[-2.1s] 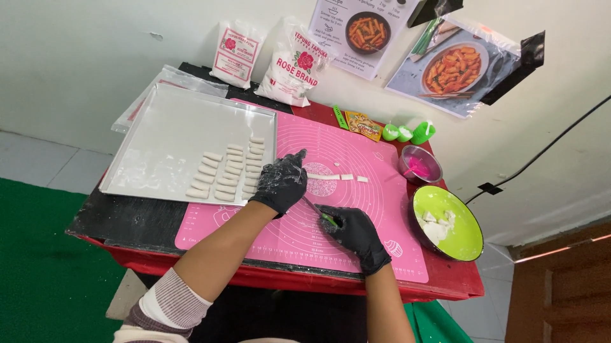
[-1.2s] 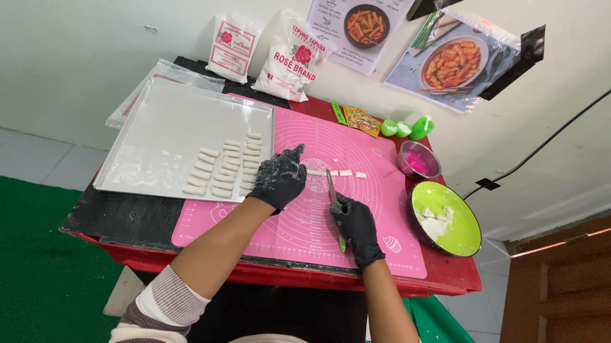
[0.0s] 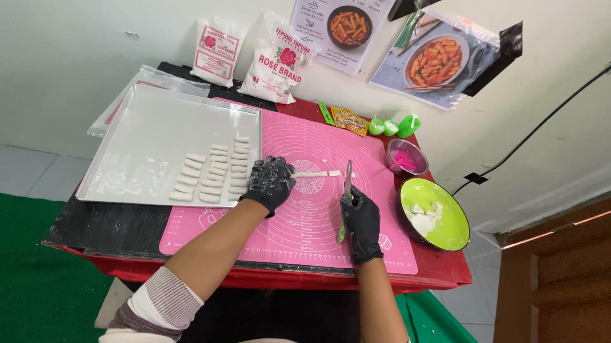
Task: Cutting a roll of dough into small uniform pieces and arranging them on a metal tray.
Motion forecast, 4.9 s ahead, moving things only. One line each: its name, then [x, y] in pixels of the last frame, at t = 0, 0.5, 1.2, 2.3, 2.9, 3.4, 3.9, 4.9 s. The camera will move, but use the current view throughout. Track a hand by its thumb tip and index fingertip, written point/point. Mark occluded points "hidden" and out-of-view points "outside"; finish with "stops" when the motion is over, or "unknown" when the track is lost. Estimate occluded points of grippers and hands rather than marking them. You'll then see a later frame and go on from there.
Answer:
knife with green handle: [346, 199] [346, 199] [336, 207] [321, 209] [345, 181] [344, 186] [331, 186] [313, 209]
long white dough roll: [308, 174] [299, 164] [308, 174] [303, 175] [305, 175] [307, 175] [304, 175] [298, 183]
left hand: [293, 178]/[291, 168] [292, 160]/[294, 153] [300, 173]/[298, 162] [287, 167]/[291, 155] [294, 174]/[293, 162] [296, 174]/[295, 162] [292, 182]/[290, 169] [290, 177]/[294, 155]
right hand: [345, 196]/[348, 187] [346, 194]/[350, 185] [333, 203]/[335, 193] [313, 212]/[313, 196] [335, 175]/[338, 170] [339, 176]/[338, 176] [327, 186]/[325, 178] [310, 214]/[310, 200]

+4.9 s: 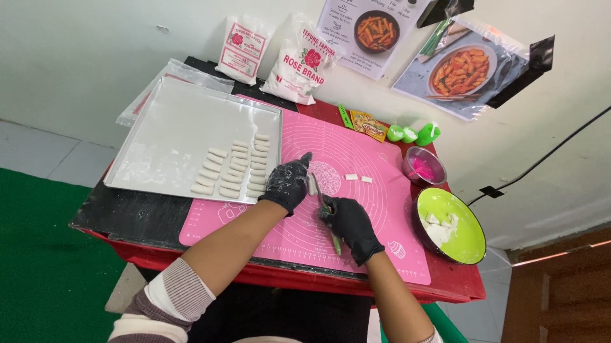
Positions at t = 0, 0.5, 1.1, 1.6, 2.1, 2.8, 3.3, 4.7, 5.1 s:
knife with green handle: [327, 212] [328, 216] [331, 217] [335, 215] [337, 209] [335, 214] [346, 207] stops
left hand: [305, 178]/[310, 157] [320, 196]/[319, 167] [321, 195]/[317, 175] [324, 193]/[318, 172] [332, 185]/[328, 160] [324, 171]/[321, 168] [318, 170]/[316, 170] [312, 186]/[310, 172] [324, 199]/[317, 175]
right hand: [323, 217]/[323, 202] [322, 214]/[325, 202] [326, 219]/[328, 207] [332, 212]/[330, 200] [334, 206]/[336, 193] [331, 211]/[331, 199] [344, 203]/[344, 192] stops

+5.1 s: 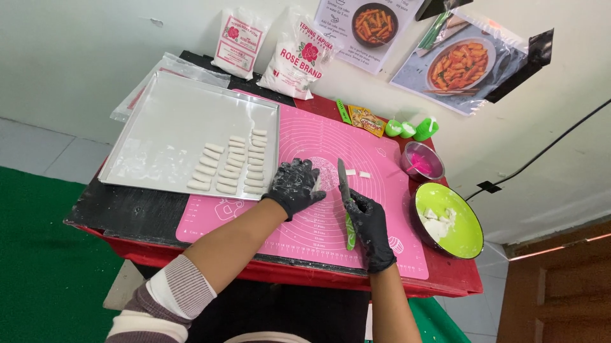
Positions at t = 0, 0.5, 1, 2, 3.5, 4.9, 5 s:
knife with green handle: [347, 203] [340, 201] [388, 214] [368, 194] stops
left hand: [323, 194]/[316, 171] [325, 185]/[324, 171] [315, 181]/[319, 169] stops
right hand: [344, 200]/[345, 187] [345, 199]/[346, 187] [382, 210]/[389, 200] [357, 183]/[346, 167] [336, 201]/[344, 172] [339, 221]/[345, 188] [335, 211]/[342, 180]

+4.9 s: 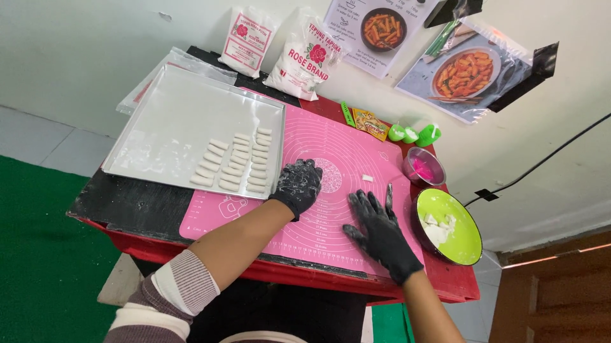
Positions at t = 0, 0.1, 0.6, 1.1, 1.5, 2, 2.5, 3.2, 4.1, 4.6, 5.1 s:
small white dough piece: hidden hidden [353, 189] [354, 188] [353, 184] [357, 172] [270, 114] [232, 133] stops
left hand: [316, 184]/[319, 173] [316, 183]/[319, 173] [315, 189]/[320, 173] [312, 188]/[321, 173] [312, 190]/[322, 174] [313, 188]/[322, 173] [316, 183]/[318, 168] [295, 175]/[296, 158] [249, 214]/[253, 196] [249, 218]/[253, 201] [274, 206]/[275, 190]
right hand: [342, 226]/[349, 194] [338, 216]/[346, 185] [353, 188]/[348, 171] [351, 192]/[349, 184] [349, 189]/[347, 181] [354, 174]/[354, 167] [265, 114]/[264, 107] [225, 131]/[225, 128] [231, 132]/[226, 131] [231, 134]/[229, 132] [231, 133]/[231, 133]

